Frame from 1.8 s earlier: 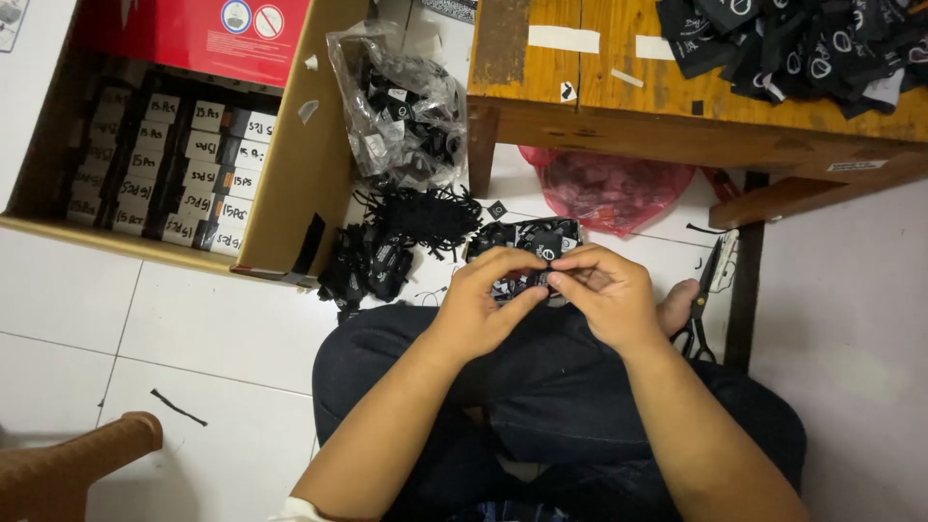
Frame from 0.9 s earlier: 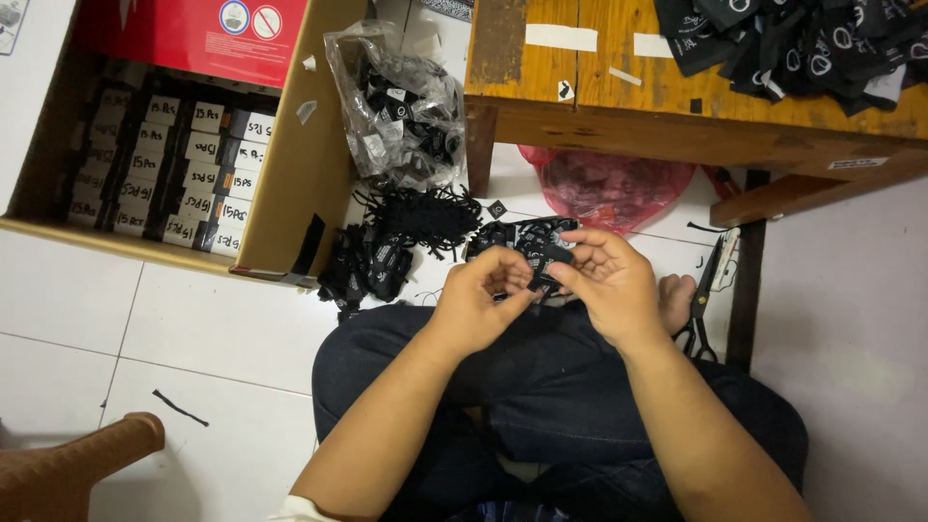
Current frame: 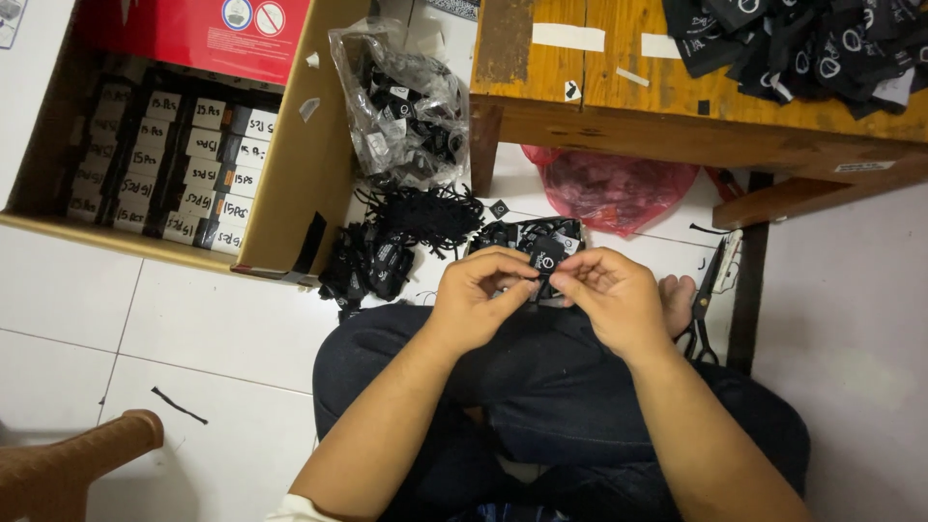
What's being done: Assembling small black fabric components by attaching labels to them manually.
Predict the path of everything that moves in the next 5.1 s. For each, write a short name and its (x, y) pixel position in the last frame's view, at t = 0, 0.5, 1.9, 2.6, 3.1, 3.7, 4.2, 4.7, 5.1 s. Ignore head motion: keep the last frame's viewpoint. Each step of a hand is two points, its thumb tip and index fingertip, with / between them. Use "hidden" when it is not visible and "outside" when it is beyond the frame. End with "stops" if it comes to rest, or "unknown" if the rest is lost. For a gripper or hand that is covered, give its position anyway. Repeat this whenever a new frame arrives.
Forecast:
black fabric label with white print: (545, 262) (540, 271) (539, 269) (531, 283) (533, 287) stops
left hand: (534, 287)/(535, 275) (533, 278)/(534, 271) (527, 274)/(525, 276) (518, 269)/(514, 273) (528, 278)/(529, 278) (526, 281)/(528, 285) (524, 282)/(508, 289) (520, 285)/(498, 290) (518, 283)/(494, 286)
right hand: (553, 279)/(561, 263) (537, 289)/(540, 270) (547, 283)/(557, 280) (543, 279)/(552, 293) (544, 287)/(557, 294) (547, 289)/(557, 290) (550, 293)/(566, 297) (553, 297)/(571, 302) (552, 301)/(570, 303)

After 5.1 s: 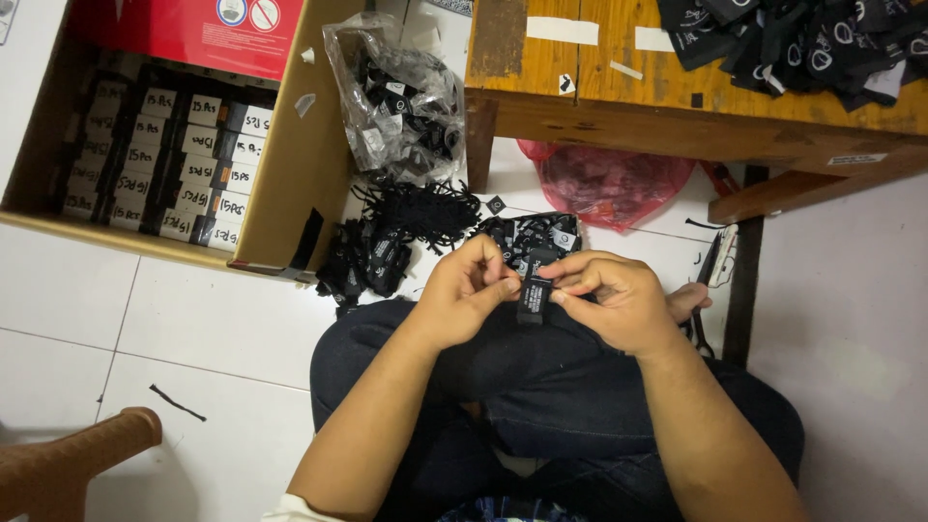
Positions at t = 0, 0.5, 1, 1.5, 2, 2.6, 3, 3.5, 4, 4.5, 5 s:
black fabric label with white print: (534, 290) (533, 283) (542, 264) (547, 265) (547, 264) (539, 265) (528, 267) (525, 270) (525, 276) (525, 280) (525, 285)
left hand: (516, 280)/(492, 283) (529, 279)/(535, 263) (534, 287)/(516, 257) (536, 296)/(542, 275) (535, 288)/(544, 276) (529, 271)/(535, 266) (510, 263)/(517, 258) (526, 280)/(526, 271) (524, 308)/(523, 307) (521, 312)/(522, 308) (526, 289)/(528, 284)
right hand: (550, 298)/(568, 299) (535, 286)/(546, 288) (541, 284)/(549, 272) (550, 275)/(574, 231) (559, 266)/(582, 219) (547, 276)/(553, 265) (546, 278)/(549, 272) (534, 278)/(520, 285) (524, 306)/(517, 293) (527, 307)/(538, 303) (536, 287)/(541, 282)

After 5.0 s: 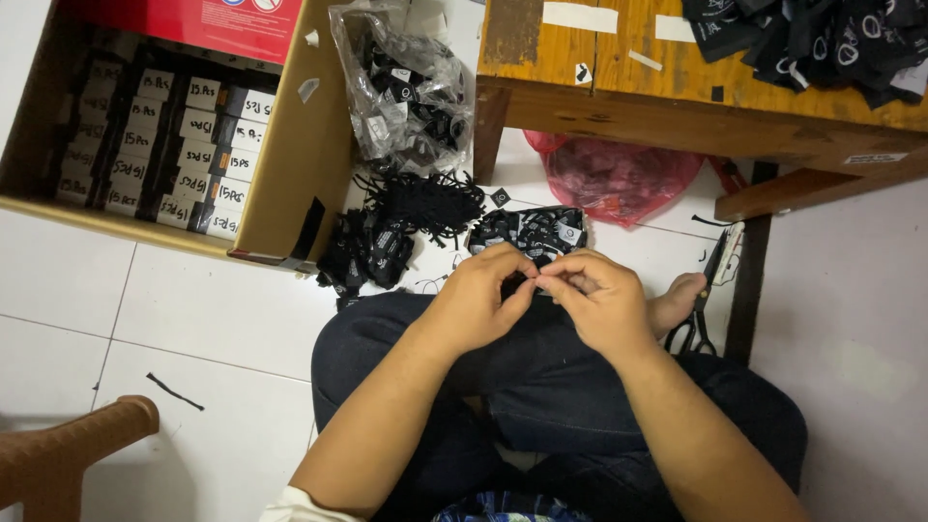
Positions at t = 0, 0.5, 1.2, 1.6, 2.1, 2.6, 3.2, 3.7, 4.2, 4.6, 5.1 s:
black fabric label with white print: (531, 278) (529, 279) (528, 277) (531, 275) (535, 270) (544, 271) (546, 269) (537, 262) (524, 256) (526, 257) (528, 269)
left hand: (533, 282)/(534, 277) (536, 277)/(538, 273) (538, 273)/(537, 269) (538, 268)/(537, 266) (533, 262)/(533, 259) (541, 268)/(547, 262) (544, 271)/(551, 265) (525, 255)/(525, 257) (498, 241)/(503, 247) (531, 270)/(516, 240) (539, 287)/(538, 273)
right hand: (541, 280)/(547, 275) (540, 277)/(541, 268) (546, 277)/(540, 267) (550, 267)/(542, 257) (546, 264)/(539, 256) (555, 265)/(545, 268) (555, 265)/(546, 268) (552, 261)/(556, 247) (548, 266)/(551, 252) (541, 269)/(554, 232) (548, 266)/(548, 246)

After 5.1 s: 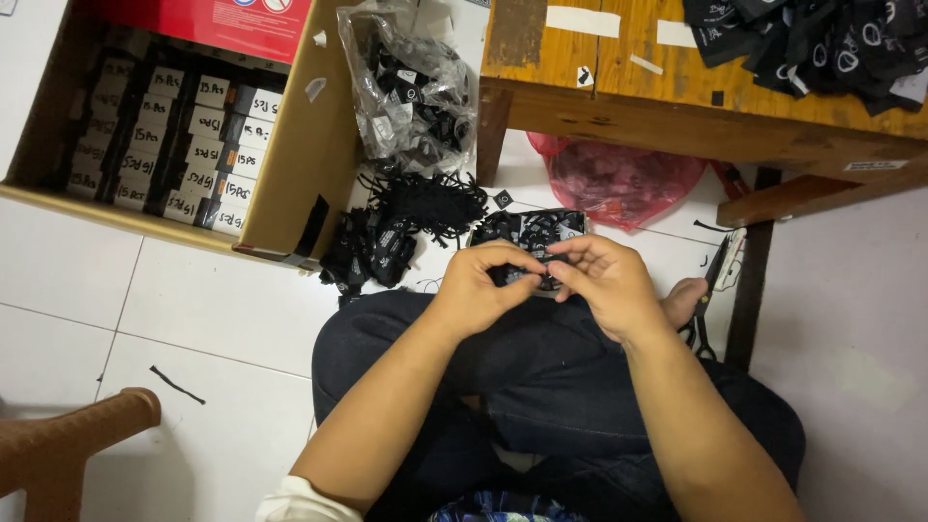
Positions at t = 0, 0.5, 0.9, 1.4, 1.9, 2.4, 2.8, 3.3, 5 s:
black fabric label with white print: (531, 268) (531, 270) (531, 271) (532, 266) (530, 261) (533, 266) (548, 261) (553, 279) (428, 242)
left hand: (542, 286)/(541, 272) (543, 293)/(542, 264) (552, 297)/(548, 261) (547, 280)/(542, 262) (535, 269)/(532, 256) (545, 284)/(541, 259) (539, 279)/(536, 259) (551, 309)/(550, 272) (440, 249)/(435, 232)
right hand: (551, 266)/(551, 246) (550, 269)/(555, 232) (548, 274)/(547, 240) (548, 273)/(553, 249) (542, 268)/(550, 243) (547, 267)/(557, 236) (556, 260)/(571, 220) (562, 253)/(576, 224) (573, 278)/(578, 267)

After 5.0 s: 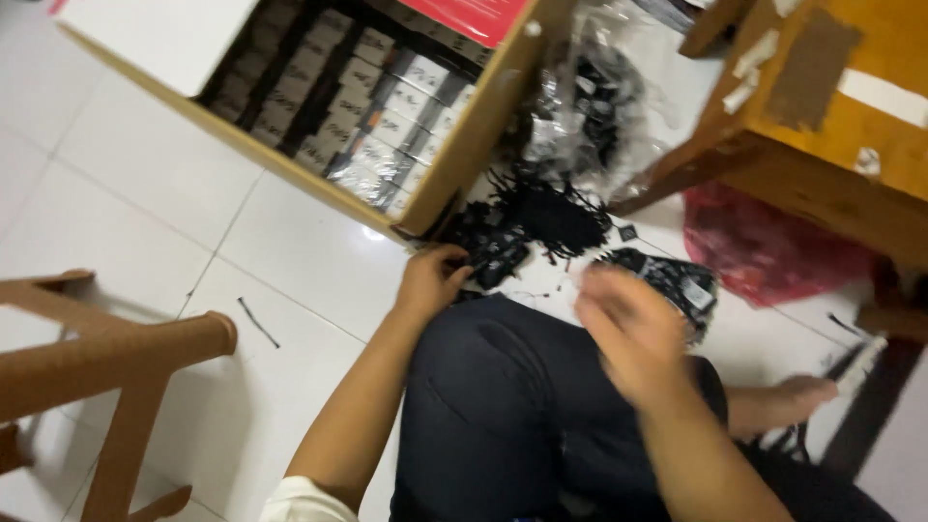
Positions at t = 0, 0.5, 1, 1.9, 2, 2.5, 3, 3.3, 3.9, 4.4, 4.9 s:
black fabric label with white print: hidden hidden hidden hidden hidden (577, 263) (582, 254) (571, 240) (554, 251) (534, 242) (540, 234)
left hand: (466, 274)/(462, 256) (455, 270)/(456, 254) (559, 294)/(554, 276) (557, 296)/(568, 280) (556, 296)/(569, 279) (582, 287)/(597, 242) (568, 253)/(582, 247) (571, 244)/(573, 262) (554, 235)/(578, 234) (537, 223)/(562, 221) (554, 230)/(573, 222)

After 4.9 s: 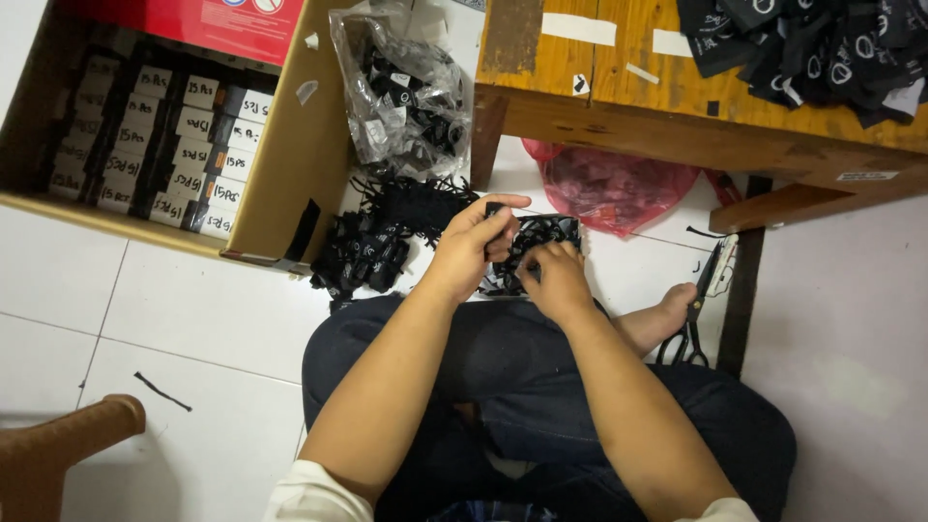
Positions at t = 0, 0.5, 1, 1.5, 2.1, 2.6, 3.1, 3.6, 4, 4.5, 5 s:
black fabric label with white print: (493, 215) (496, 217) (496, 213) (523, 236) (554, 244) (543, 237) (547, 239) (553, 247) (548, 258) (544, 261) (518, 221)
left hand: (507, 210)/(526, 201) (515, 225)/(525, 205) (508, 211)/(523, 215) (525, 211)/(553, 216) (550, 255)/(562, 258) (543, 240)/(549, 249) (546, 258)/(553, 228) (547, 267)/(546, 243) (547, 276)/(554, 249) (541, 281)/(552, 249) (522, 241)/(523, 209)
right hand: (523, 274)/(525, 265) (529, 267)/(525, 259) (536, 242)/(533, 256) (532, 249)/(538, 245) (543, 234)/(566, 227) (549, 232)/(556, 230) (570, 223)/(574, 221) (566, 225)/(573, 221) (561, 230)/(568, 226) (565, 229)/(569, 225) (530, 272)/(526, 252)

